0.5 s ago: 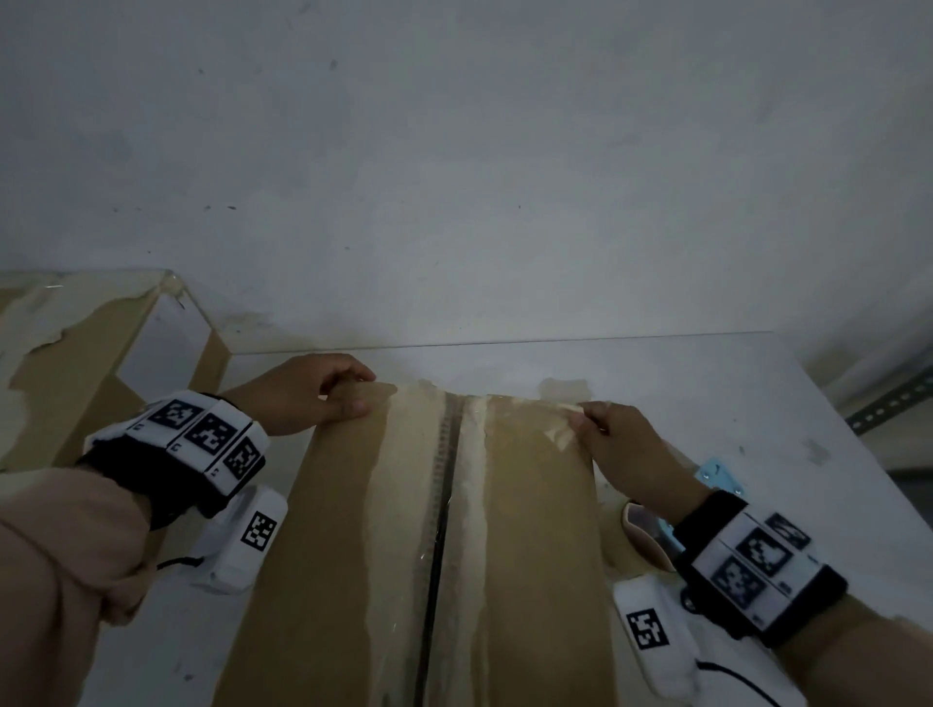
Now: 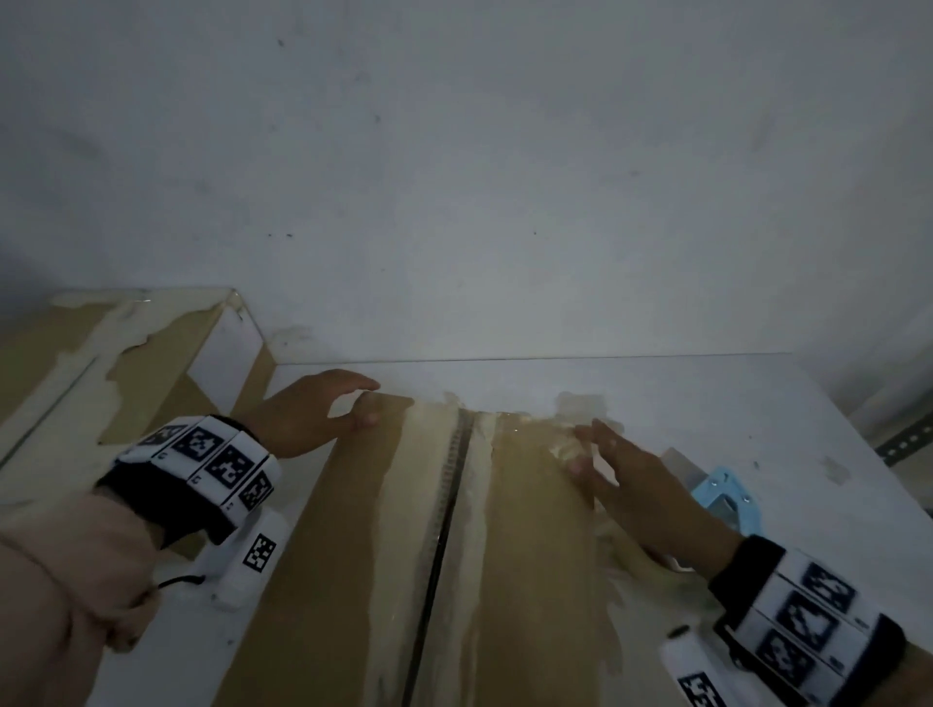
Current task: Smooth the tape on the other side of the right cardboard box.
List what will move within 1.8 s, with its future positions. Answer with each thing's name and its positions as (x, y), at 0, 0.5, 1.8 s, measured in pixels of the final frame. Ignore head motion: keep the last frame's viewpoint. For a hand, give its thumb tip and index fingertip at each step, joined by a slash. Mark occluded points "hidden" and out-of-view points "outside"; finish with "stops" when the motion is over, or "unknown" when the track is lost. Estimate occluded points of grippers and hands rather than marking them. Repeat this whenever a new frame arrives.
narrow taped cardboard box: (434, 576) (415, 540) (302, 417)
left hand: (377, 415)/(382, 382) (400, 553)/(369, 475) (305, 449)/(311, 398)
right hand: (563, 459)/(566, 418) (497, 428)/(512, 388) (369, 398)/(398, 359)

